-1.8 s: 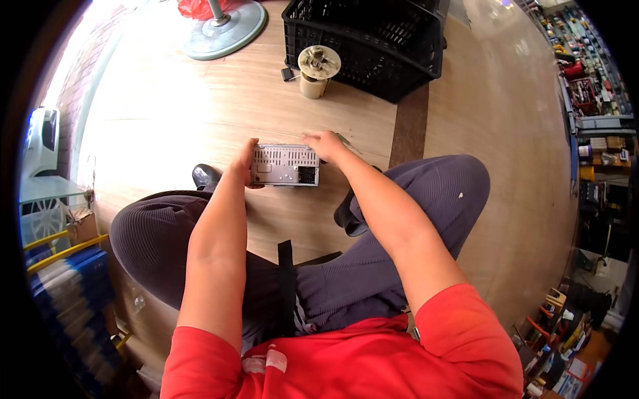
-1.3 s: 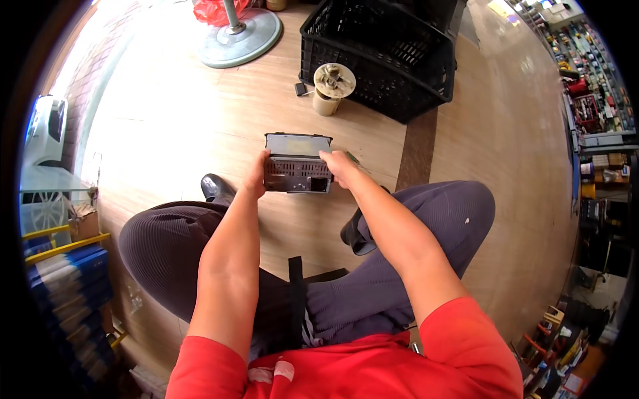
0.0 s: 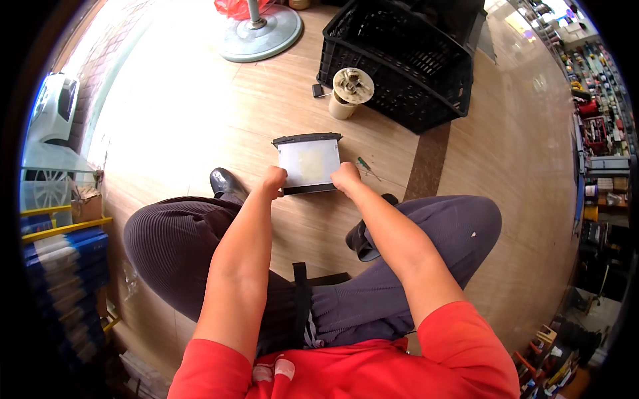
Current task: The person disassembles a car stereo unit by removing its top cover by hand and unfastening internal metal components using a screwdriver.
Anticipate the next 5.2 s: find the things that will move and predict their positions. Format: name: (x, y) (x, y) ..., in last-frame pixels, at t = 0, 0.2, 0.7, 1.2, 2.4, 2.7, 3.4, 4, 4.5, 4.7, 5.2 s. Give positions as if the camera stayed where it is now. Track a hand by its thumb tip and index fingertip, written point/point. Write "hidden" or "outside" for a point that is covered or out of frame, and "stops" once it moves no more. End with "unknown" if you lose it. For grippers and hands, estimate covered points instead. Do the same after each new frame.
flat gray metal cover: (309, 165) (309, 163) (310, 166) (311, 166) (309, 167) (309, 168) (318, 65) (321, 91) (311, 90) (311, 86) (320, 73)
left hand: (291, 176)/(288, 177) (286, 177)/(283, 180) (291, 177)/(287, 176) (290, 178)/(284, 167) (280, 158)/(281, 168) (280, 155)/(277, 166) (274, 44)/(273, 49) (278, 79)/(284, 74) (265, 81)/(273, 78) (267, 74)/(274, 71) (264, 64)/(267, 66)
right hand: (333, 176)/(337, 175) (335, 172)/(341, 171) (333, 166)/(334, 165) (333, 160)/(333, 152) (333, 146)/(330, 153) (333, 146)/(334, 156) (375, 52)/(368, 51) (378, 81)/(368, 79) (362, 76)/(354, 76) (360, 78)/(354, 77) (370, 79)/(360, 79)

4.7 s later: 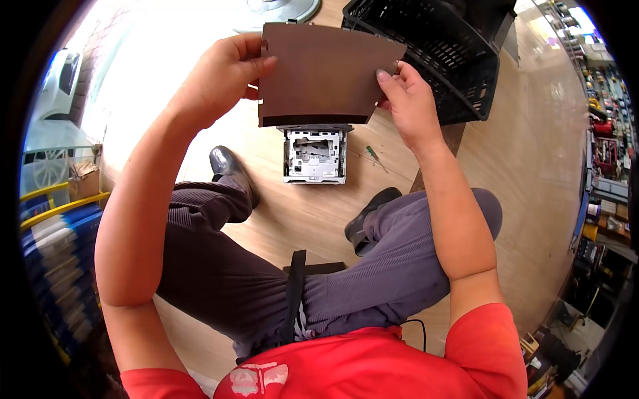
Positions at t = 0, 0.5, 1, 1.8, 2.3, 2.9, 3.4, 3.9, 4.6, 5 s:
flat gray metal cover: (324, 76) (336, 62) (357, 67) (394, 114) (423, 133) (420, 137) (422, 140) (417, 146) stops
left hand: (273, 60)/(283, 55) (271, 48)/(275, 49) (290, 64)/(287, 65) (269, 100)/(269, 76) (277, 86)/(282, 59) (265, 101)/(268, 71) (264, 101)/(266, 74) (271, 97)/(275, 68) (281, 82)/(287, 57) (269, 97)/(275, 70)
right hand: (381, 71)/(374, 69) (392, 75)/(381, 72) (418, 78)/(407, 77) (417, 115)/(418, 111) (440, 143)/(437, 144) (426, 158)/(424, 158) (414, 160)/(412, 160) (395, 174)/(397, 171) (396, 180)/(393, 177) (380, 157)/(377, 156)

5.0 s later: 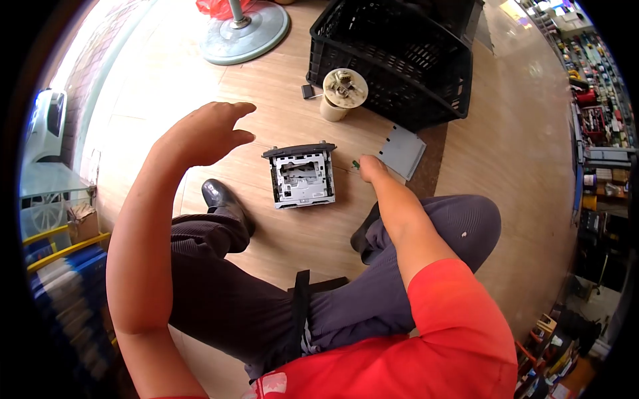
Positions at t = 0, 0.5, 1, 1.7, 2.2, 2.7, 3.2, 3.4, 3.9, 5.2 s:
green-handled screwdriver: (357, 166) (363, 157) (369, 145) (335, 172) (342, 192) (338, 196) (339, 193) (342, 191) (346, 192) hidden
left hand: (247, 134)/(250, 106) (242, 143)/(242, 118) (253, 152)/(256, 125) (254, 140)/(254, 114) (258, 144)/(261, 119) (257, 137)/(259, 112) unknown
right hand: (367, 170)/(364, 169) (358, 162)/(359, 160) (368, 146)/(372, 138) (336, 172)/(335, 171) (334, 176)/(331, 178) (316, 176)/(327, 179) (321, 171)/(329, 174) (320, 170)/(330, 172) (320, 175)/(328, 176) (314, 174)/(325, 174)

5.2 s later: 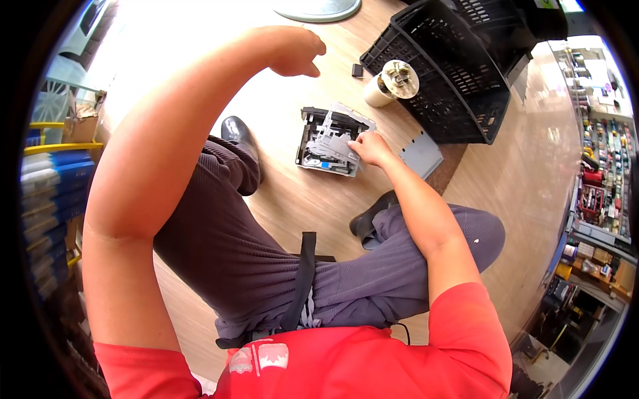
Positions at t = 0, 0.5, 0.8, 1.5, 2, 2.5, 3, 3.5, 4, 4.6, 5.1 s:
green-handled screwdriver: hidden hidden hidden hidden hidden (406, 156) (427, 140) (454, 119) (456, 111) (426, 120) (420, 119)
metal bracket with cutouts: (339, 135) (342, 131) (336, 140) (350, 130) (341, 132) (376, 102) (385, 92) (380, 109) (375, 112) (388, 112) (393, 113)
right hand: (348, 144)/(357, 148) (351, 138)/(357, 140) (343, 150)/(351, 149) (353, 137)/(361, 141) (347, 140)/(355, 144) (380, 114)/(388, 135) (391, 126)/(379, 131) (463, 85)/(450, 94) (451, 99)/(449, 96) (428, 122)/(434, 111) (421, 121)/(427, 111)

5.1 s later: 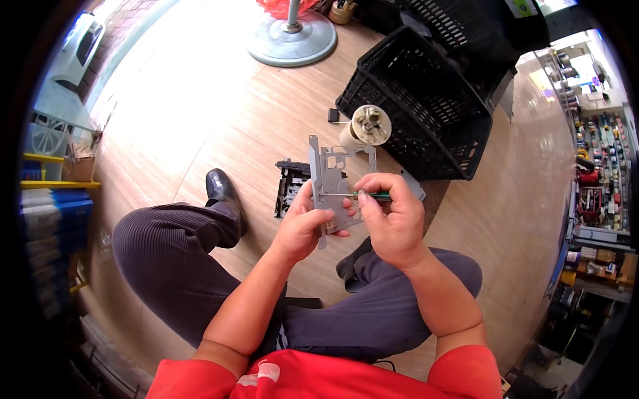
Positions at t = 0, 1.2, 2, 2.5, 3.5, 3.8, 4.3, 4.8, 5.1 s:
metal bracket with cutouts: (336, 188) (313, 172) (339, 189) (339, 189) (323, 180) (321, 182) (325, 180) stops
left hand: (331, 212)/(330, 177) (317, 203)/(309, 177) (331, 212)/(332, 183) (335, 213)/(333, 183) (335, 203)/(321, 176) (312, 185)/(320, 175) (302, 178)/(323, 175) (309, 182)/(330, 181) (307, 182)/(326, 181)
right hand: (361, 196)/(365, 186) (352, 202)/(353, 195) (361, 203)/(363, 190) (364, 201)/(367, 189) (362, 200)/(363, 197) (361, 196)/(360, 185) (361, 184)/(366, 174) (362, 198)/(367, 185) (361, 198)/(366, 187)

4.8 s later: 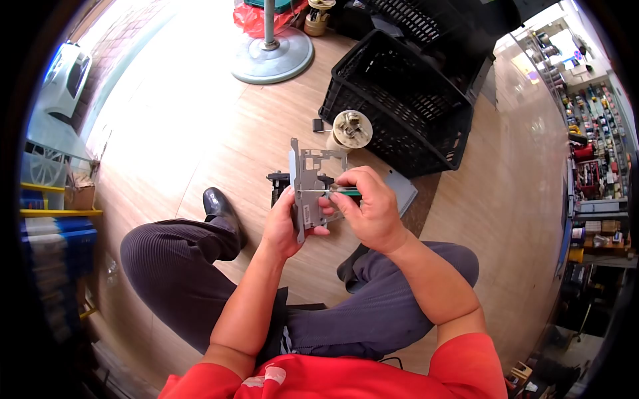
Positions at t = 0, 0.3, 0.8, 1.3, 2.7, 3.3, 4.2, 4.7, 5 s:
metal bracket with cutouts: (315, 188) (311, 185) (310, 186) (313, 186) (307, 183) (302, 179) (309, 183) stops
right hand: (339, 194)/(342, 181) (339, 194)/(342, 183) (339, 196)/(343, 188) (337, 200)/(339, 189) (341, 197)/(343, 183) (330, 194)/(334, 183) (333, 198)/(334, 190) (337, 195)/(339, 184) (334, 201)/(335, 192)

